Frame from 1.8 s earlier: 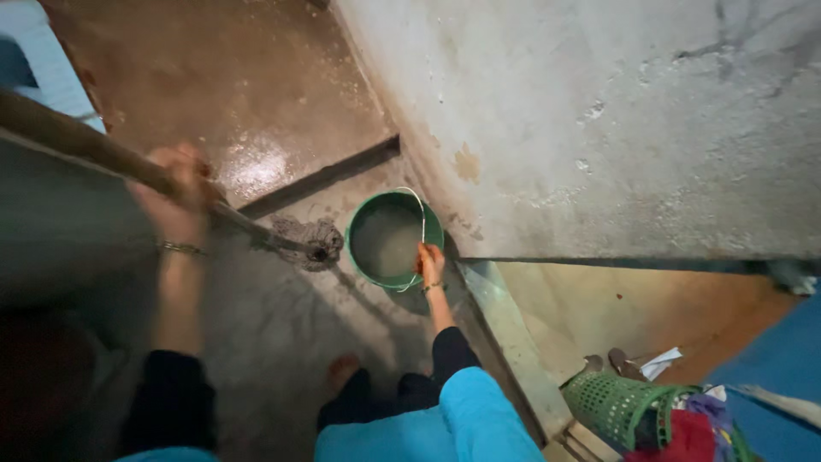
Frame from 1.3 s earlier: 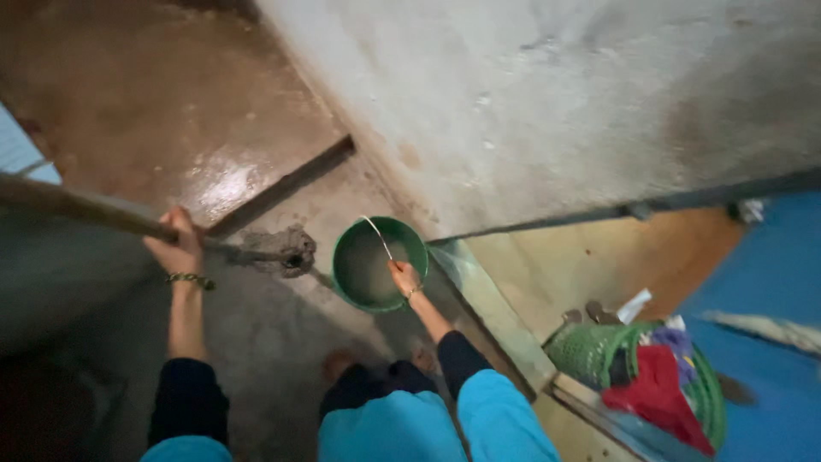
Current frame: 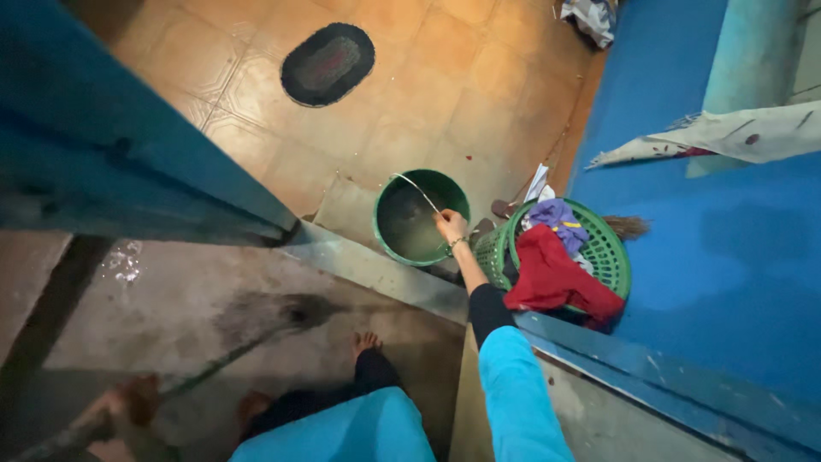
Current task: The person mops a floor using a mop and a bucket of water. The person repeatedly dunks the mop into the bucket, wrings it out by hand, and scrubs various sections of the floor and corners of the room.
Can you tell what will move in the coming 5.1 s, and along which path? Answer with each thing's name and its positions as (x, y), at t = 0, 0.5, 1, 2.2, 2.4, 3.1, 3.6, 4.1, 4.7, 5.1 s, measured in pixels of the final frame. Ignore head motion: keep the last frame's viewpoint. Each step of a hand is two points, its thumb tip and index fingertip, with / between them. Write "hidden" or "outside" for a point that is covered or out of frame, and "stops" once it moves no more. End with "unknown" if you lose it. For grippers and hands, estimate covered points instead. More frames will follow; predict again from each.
green plastic bucket: (421, 218) (421, 227) (380, 204) stops
string mop with wooden handle: (173, 391) (219, 425) (204, 400) (110, 180) outside (140, 151) (135, 149) (171, 138) (136, 138) (106, 133)
left hand: (137, 378)/(149, 384) (184, 407)/(187, 415) (151, 401)/(167, 422) (31, 203)/(63, 238) outside (95, 151)/(97, 146) (73, 124)/(59, 101) (125, 142)/(128, 153) (72, 140)/(68, 126) (55, 129)/(37, 116)
right hand: (432, 209)/(436, 212) (426, 214)/(426, 219) (382, 242)/(395, 225) unknown

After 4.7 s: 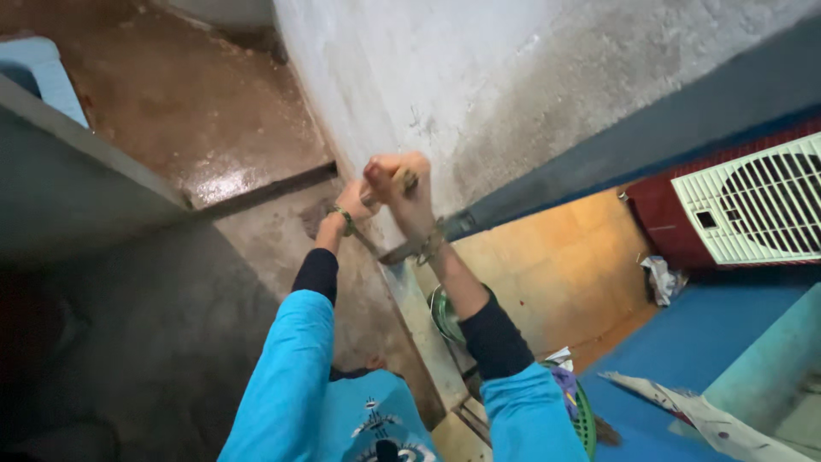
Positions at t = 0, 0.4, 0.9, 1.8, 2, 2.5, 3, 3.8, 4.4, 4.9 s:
string mop with wooden handle: (368, 198) (344, 180) (346, 189) (321, 193) (317, 188) (303, 201) (291, 194) (272, 184) (265, 192) (227, 183)
left hand: (381, 201)/(376, 191) (362, 184)/(355, 171) (363, 201)/(349, 209) (340, 195)/(336, 188) (334, 188)/(328, 181) (327, 212)/(313, 215) (315, 198)/(310, 204) (301, 194)/(294, 201) (294, 199)/(291, 209) (253, 181)/(247, 185)
right hand: (369, 164)/(379, 191) (341, 123)/(355, 167) (321, 73)/(344, 125) (301, 139)/(318, 177) (288, 117)/(303, 160) (234, 81)/(257, 121) (211, 88)/(239, 125) (179, 75)/(210, 114) (154, 80)/(196, 111) (126, 110)/(168, 141)

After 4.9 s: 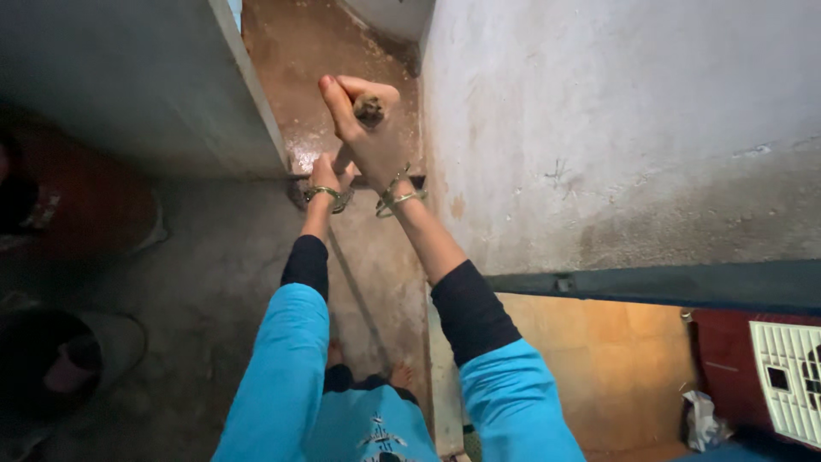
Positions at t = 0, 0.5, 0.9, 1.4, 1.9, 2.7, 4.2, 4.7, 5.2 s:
string mop with wooden handle: (341, 160) (329, 182) (326, 220) (295, 197) (325, 190) (475, 206) (356, 237) (222, 239) (171, 239)
left hand: (350, 161)/(343, 162) (341, 192)/(330, 198) (343, 225)/(335, 238) (316, 189)/(307, 191) (339, 192)/(332, 183) (490, 206)/(484, 196) (364, 234)/(359, 231) (244, 231)/(247, 227) (204, 236)/(199, 241)
right hand: (325, 79)/(339, 118) (308, 56)/(327, 102) (289, 117)/(314, 152) (235, 147)/(252, 181) (296, 146)/(306, 176) (533, 180)/(533, 219) (365, 209)/(380, 246) (205, 202)/(226, 233) (109, 190)/(129, 221)

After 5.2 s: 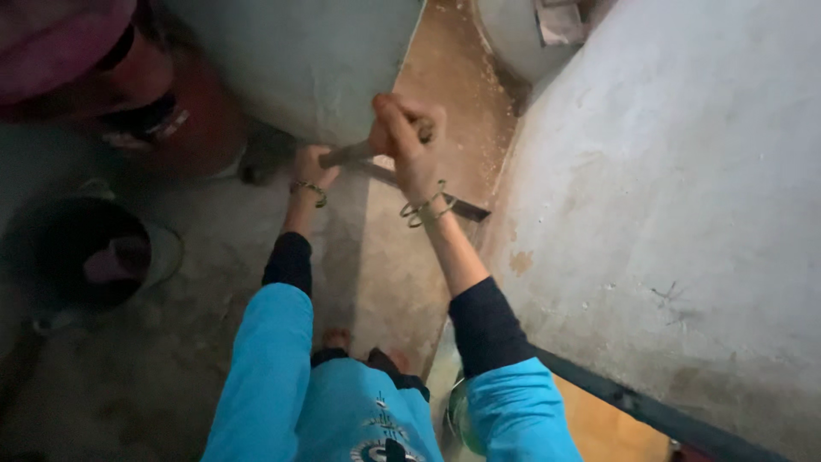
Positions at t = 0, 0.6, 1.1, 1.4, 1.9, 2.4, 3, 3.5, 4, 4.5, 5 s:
string mop with wooden handle: (340, 157) (350, 201) (355, 151) (354, 137) (360, 158) (364, 183) (361, 148) (398, 190) (385, 157) (487, 172) (576, 214)
left hand: (334, 161)/(327, 164) (347, 204)/(345, 209) (365, 138)/(358, 139) (361, 125)/(352, 132) (366, 159)/(358, 168) (366, 184)/(358, 193) (375, 136)/(362, 155) (398, 199)/(390, 210) (381, 145)/(370, 157) (464, 168)/(461, 158) (558, 217)/(555, 204)
right hand: (384, 99)/(384, 134) (375, 100)/(395, 135) (376, 145)/(384, 162) (379, 113)/(399, 145) (356, 42)/(389, 87) (343, 94)/(390, 133) (347, 99)/(366, 139) (398, 81)/(424, 126) (394, 115)/(419, 149) (561, 134)/(572, 171) (661, 170)/(662, 213)

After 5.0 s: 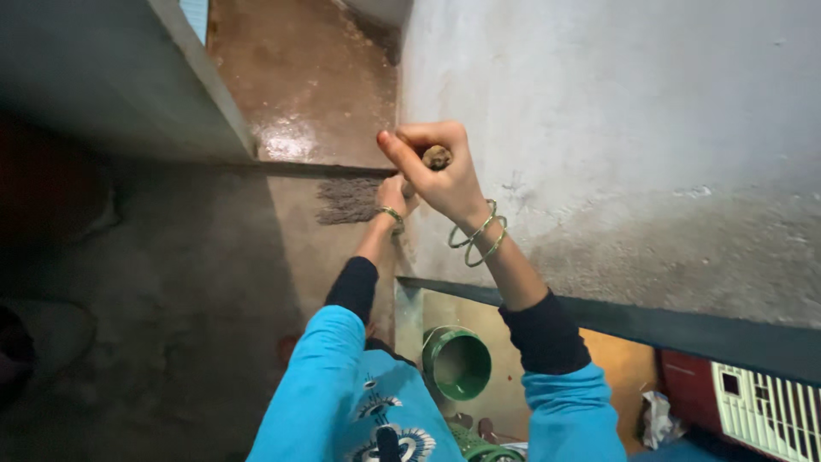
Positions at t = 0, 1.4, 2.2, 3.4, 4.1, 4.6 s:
string mop with wooden handle: (404, 190) (146, 205) (164, 243) (102, 166) (118, 197) (10, 282)
left hand: (421, 194)/(414, 182) (184, 183)/(187, 194) (201, 231)/(214, 245) (166, 167)/(169, 176) (182, 188)/(180, 199) (77, 267)/(80, 275)
right hand: (384, 133)/(411, 172) (56, 198)/(114, 218) (36, 181)/(83, 197) outside outside/(6, 121) outside

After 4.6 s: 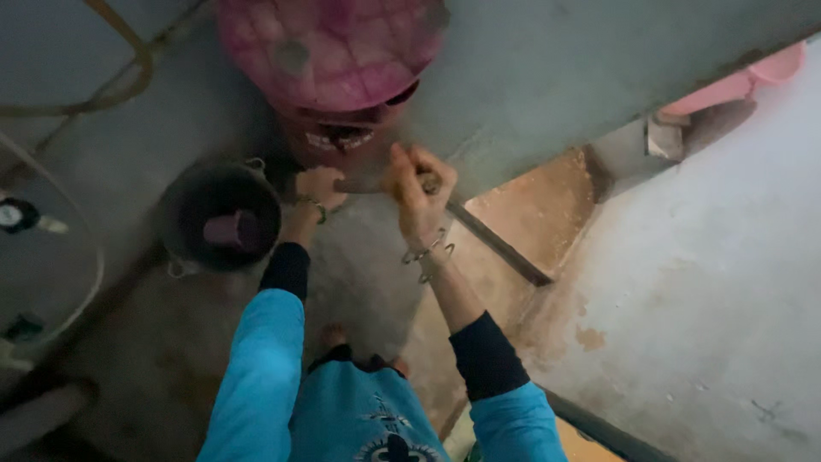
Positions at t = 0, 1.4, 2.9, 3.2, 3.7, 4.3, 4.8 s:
string mop with wooden handle: (349, 186) (303, 199) (323, 210) (326, 206) (270, 159) (172, 70) (205, 47)
left hand: (344, 188)/(337, 193) (313, 207)/(304, 209) (340, 215)/(330, 223) (343, 214)/(338, 217) (288, 150)/(282, 156) (188, 54)/(177, 57) (260, 80)/(239, 70)
right hand: (399, 154)/(405, 184) (294, 111)/(307, 145) (286, 129)/(297, 158) (290, 123)/(321, 162) (227, 137)/(234, 143) (90, 32)/(106, 43) outside

